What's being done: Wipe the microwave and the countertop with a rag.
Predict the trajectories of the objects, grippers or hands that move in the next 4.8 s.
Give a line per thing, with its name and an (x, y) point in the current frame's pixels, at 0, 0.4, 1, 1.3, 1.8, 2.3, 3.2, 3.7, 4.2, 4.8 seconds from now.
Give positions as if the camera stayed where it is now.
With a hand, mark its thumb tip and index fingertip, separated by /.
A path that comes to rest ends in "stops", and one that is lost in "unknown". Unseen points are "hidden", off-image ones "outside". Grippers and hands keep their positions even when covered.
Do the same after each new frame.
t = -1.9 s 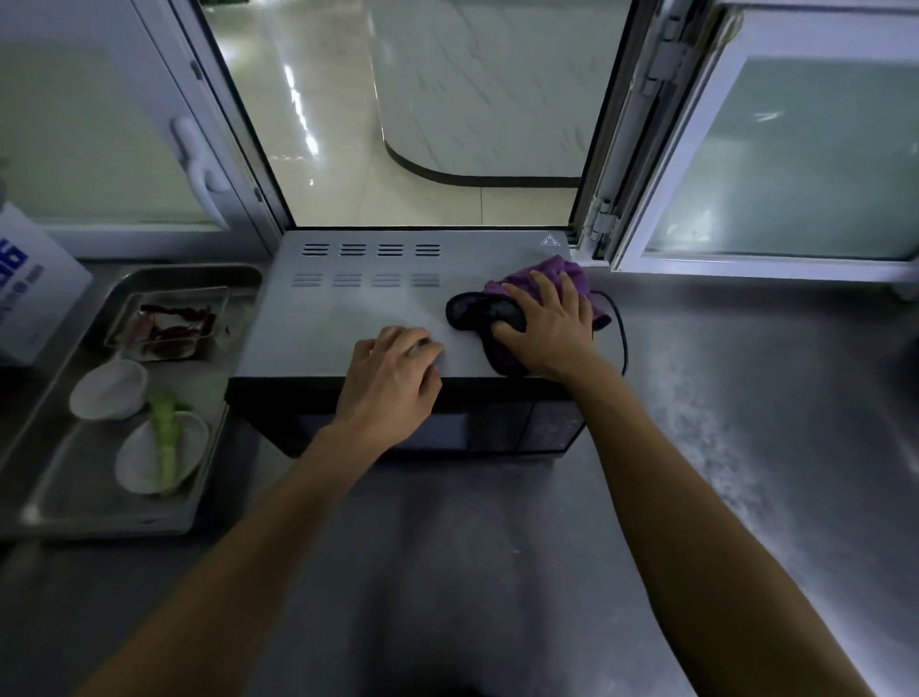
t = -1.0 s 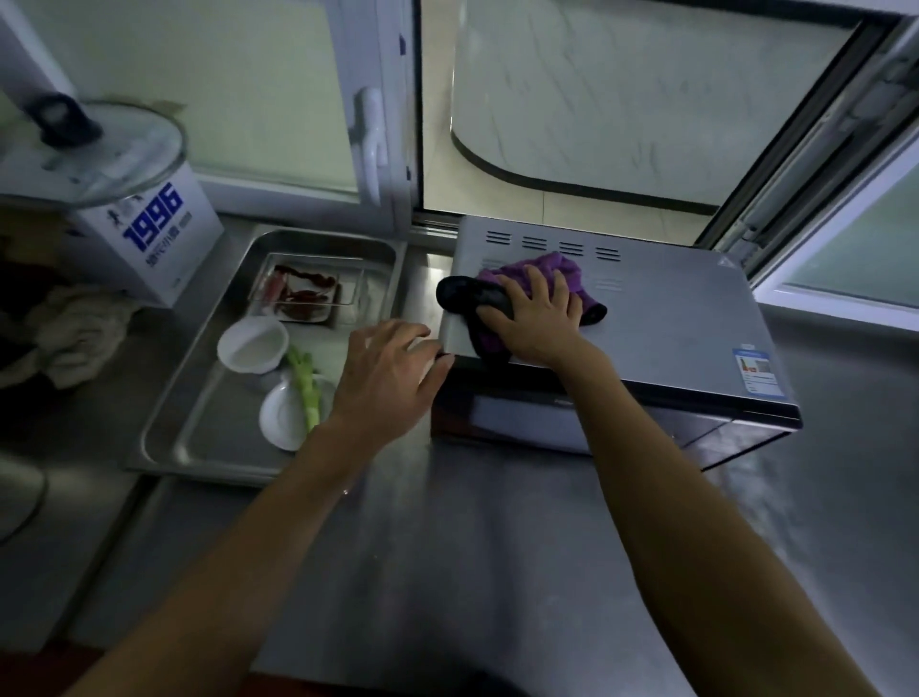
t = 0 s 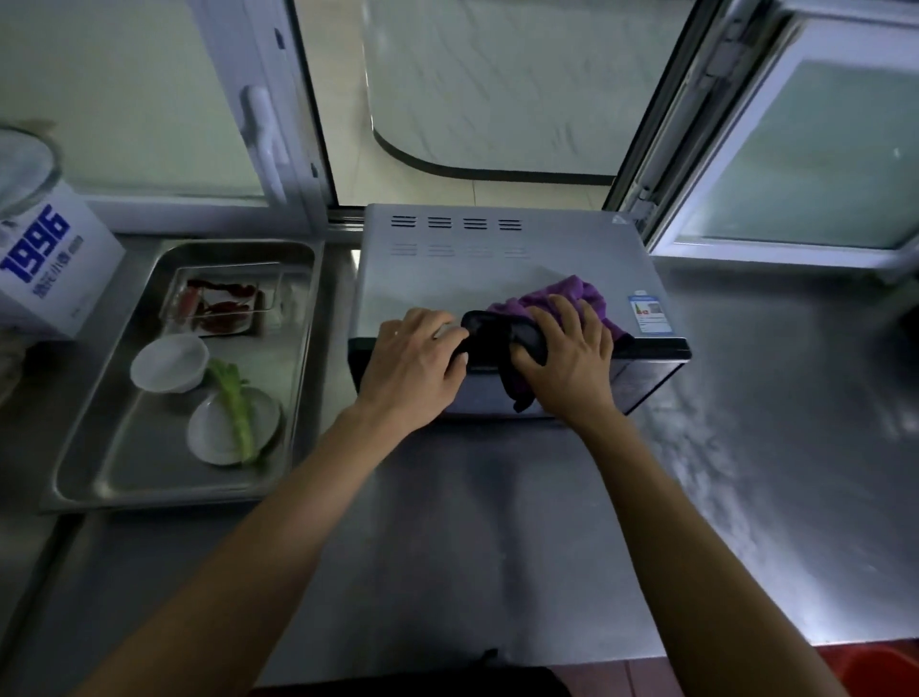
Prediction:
purple and black rag: (538, 323) (616, 328) (618, 341) (563, 346) (439, 377) (533, 375) (635, 379) (487, 383) (400, 392) (551, 398)
left hand: (458, 355)/(457, 335) (538, 349)/(533, 330) (524, 340)/(530, 326) (457, 336)/(485, 329) (415, 325)/(445, 327) (502, 340)/(520, 338) (583, 351)/(601, 343) (402, 343)/(432, 335) (361, 356)/(390, 347) (510, 393)/(530, 384)
right hand: (517, 346)/(532, 311) (581, 353)/(606, 322) (581, 348)/(623, 337) (526, 353)/(578, 345) (399, 382)/(455, 373) (501, 374)/(548, 372) (628, 368)/(646, 389) (469, 372)/(503, 399) (368, 382)/(417, 392) (533, 387)/(545, 399)

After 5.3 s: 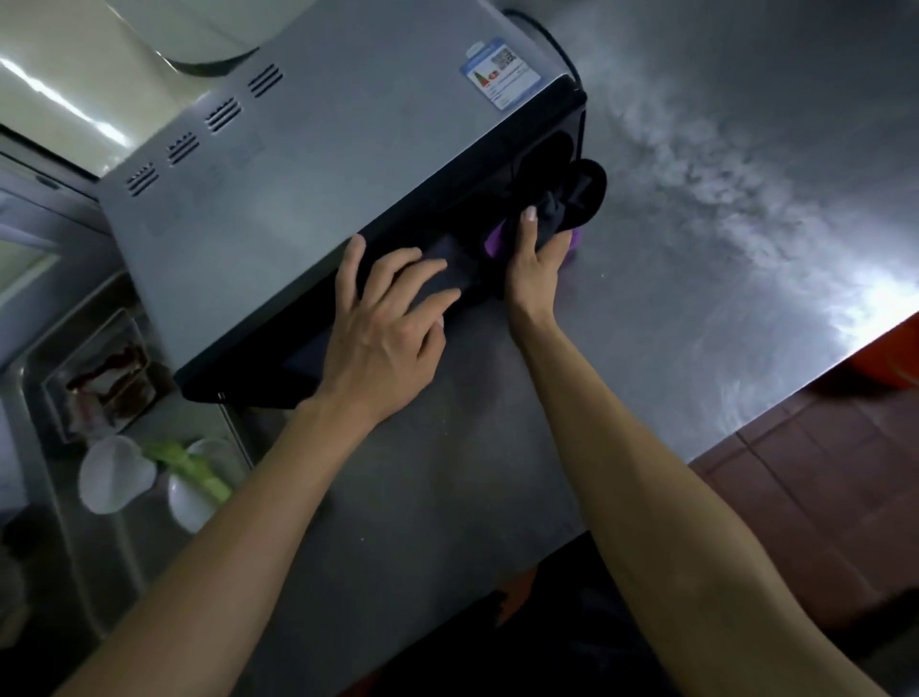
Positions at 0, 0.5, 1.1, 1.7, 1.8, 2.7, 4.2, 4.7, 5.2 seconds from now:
purple and black rag: (549, 208) (454, 280) (374, 384) (364, 414) (367, 409) (355, 408) (590, 232) (588, 223) (577, 280)
left hand: (432, 311)/(446, 286) (371, 406)/(382, 385) (357, 465)/(352, 419) (340, 483)/(332, 456) (356, 467)/(344, 430) (361, 456)/(345, 414) (610, 291)/(577, 240) (612, 293)/(577, 237) (597, 336)/(567, 290)
right hand: (523, 208)/(558, 213) (432, 290)/(444, 282) (369, 398)/(378, 397) (390, 436)/(386, 404) (390, 436)/(383, 406) (383, 430)/(370, 403) (610, 252)/(595, 230) (604, 242)/(588, 224) (596, 308)/(587, 284)

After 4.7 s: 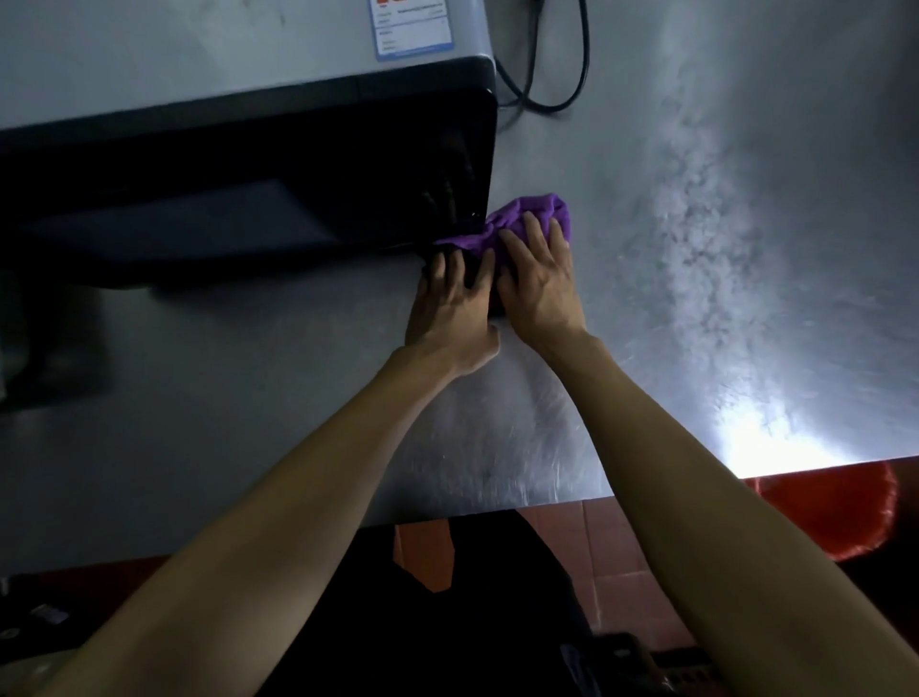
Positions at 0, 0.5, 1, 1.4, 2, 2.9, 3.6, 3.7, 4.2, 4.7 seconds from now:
purple and black rag: (503, 237) (458, 292) (274, 345) (153, 392) (213, 413) (549, 401) (642, 454) (687, 469) outside outside
left hand: (486, 324)/(484, 246) (445, 360)/(443, 297) (244, 413)/(249, 352) (129, 457)/(119, 404) (203, 479)/(193, 437) (527, 440)/(541, 409) (602, 465)/(652, 438) (648, 479)/(704, 453) outside outside
right hand: (505, 268)/(507, 237) (455, 333)/(461, 303) (275, 374)/(280, 341) (137, 421)/(164, 387) (227, 440)/(218, 411) (578, 429)/(570, 389) (670, 495)/(692, 448) (716, 514)/(746, 469) outside outside

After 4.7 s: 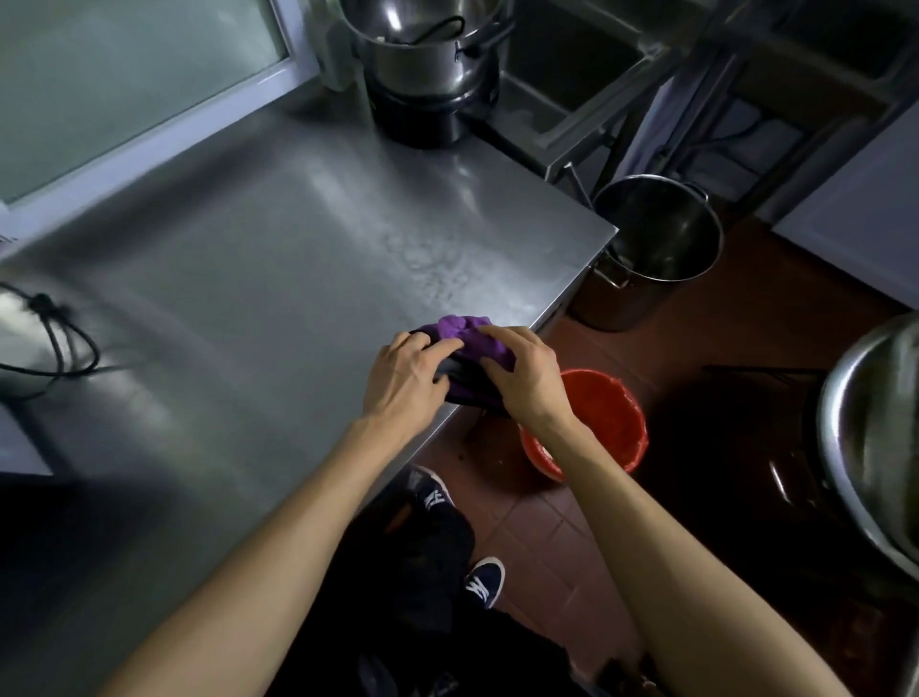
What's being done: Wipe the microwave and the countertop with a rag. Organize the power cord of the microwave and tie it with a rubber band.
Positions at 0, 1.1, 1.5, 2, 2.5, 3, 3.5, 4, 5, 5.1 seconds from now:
purple and black rag: (467, 358) (510, 260) (510, 260) (514, 264) stops
black microwave power cord: (52, 338) (52, 338) (52, 338) (52, 338) (52, 338) (52, 338) (52, 338) (52, 338) (52, 338) (13, 341)
left hand: (440, 377)/(453, 340) (499, 281)/(501, 250) (503, 282)/(498, 249) (517, 298)/(505, 270) (404, 326)/(381, 316) (181, 477)/(151, 459) (103, 536)/(73, 516) (105, 426)/(81, 410) (55, 345)/(40, 338) (59, 346)/(43, 341)
right hand: (487, 361)/(483, 330) (537, 253)/(521, 233) (529, 273)/(523, 248) (548, 270)/(526, 246) (441, 298)/(423, 285) (254, 415)/(234, 400) (180, 468)/(167, 448) (172, 376)/(162, 366) (108, 317)/(93, 323) (71, 315)/(71, 320)

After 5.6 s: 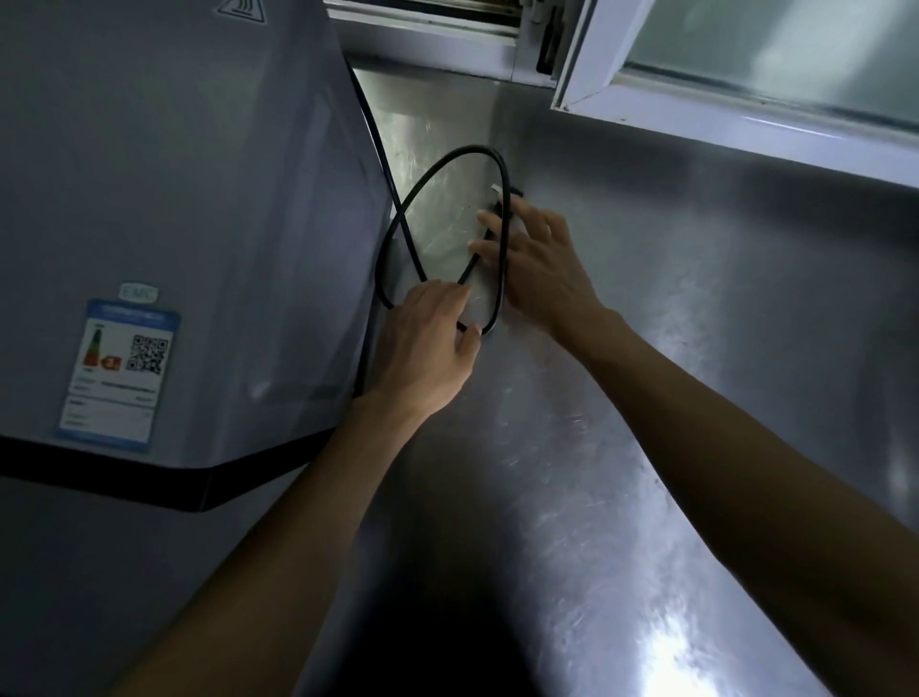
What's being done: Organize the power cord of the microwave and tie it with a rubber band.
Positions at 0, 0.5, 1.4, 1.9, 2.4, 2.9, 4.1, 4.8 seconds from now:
black microwave power cord: (445, 237) (486, 252) (588, 369) (599, 336) (591, 292) (580, 353) (631, 396) (617, 360)
left hand: (476, 323)/(468, 291) (488, 340)/(481, 308) (561, 431)/(557, 409) (584, 374)/(573, 381) (613, 340)/(574, 317) (577, 404)/(559, 398) (548, 420)/(538, 408) (556, 403)/(555, 376)
right hand: (496, 268)/(482, 254) (546, 286)/(545, 281) (682, 454)/(671, 443) (715, 492)/(705, 471) (612, 437)/(614, 416) (687, 390)/(733, 310) (779, 436)/(818, 474) (741, 445)/(748, 400)

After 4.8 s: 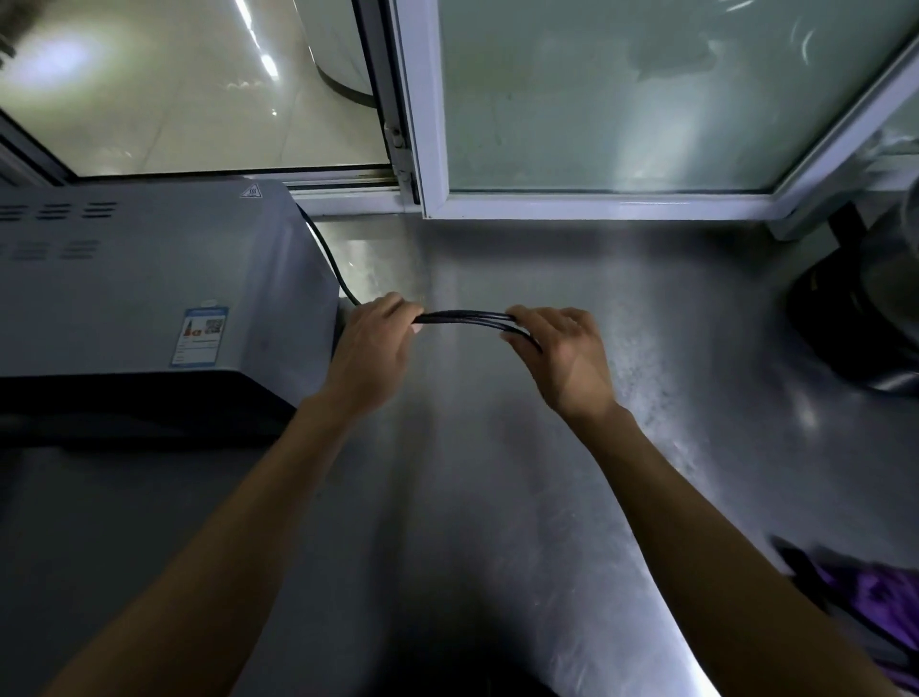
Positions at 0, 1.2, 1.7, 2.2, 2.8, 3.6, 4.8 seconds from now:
black microwave power cord: (459, 318) (392, 269) (407, 277) (426, 298) (439, 317) (426, 329) (411, 268)
left hand: (411, 322)/(417, 320) (374, 270)/(388, 269) (386, 300)/(399, 305) (388, 315)/(390, 330) (383, 327)/(390, 329) (387, 334)/(405, 333) (387, 270)/(404, 262)
right hand: (509, 327)/(515, 312) (418, 270)/(406, 252) (442, 260)/(446, 240) (461, 295)/(471, 283) (476, 324)/(491, 307) (439, 311)/(444, 305) (440, 246)/(435, 247)

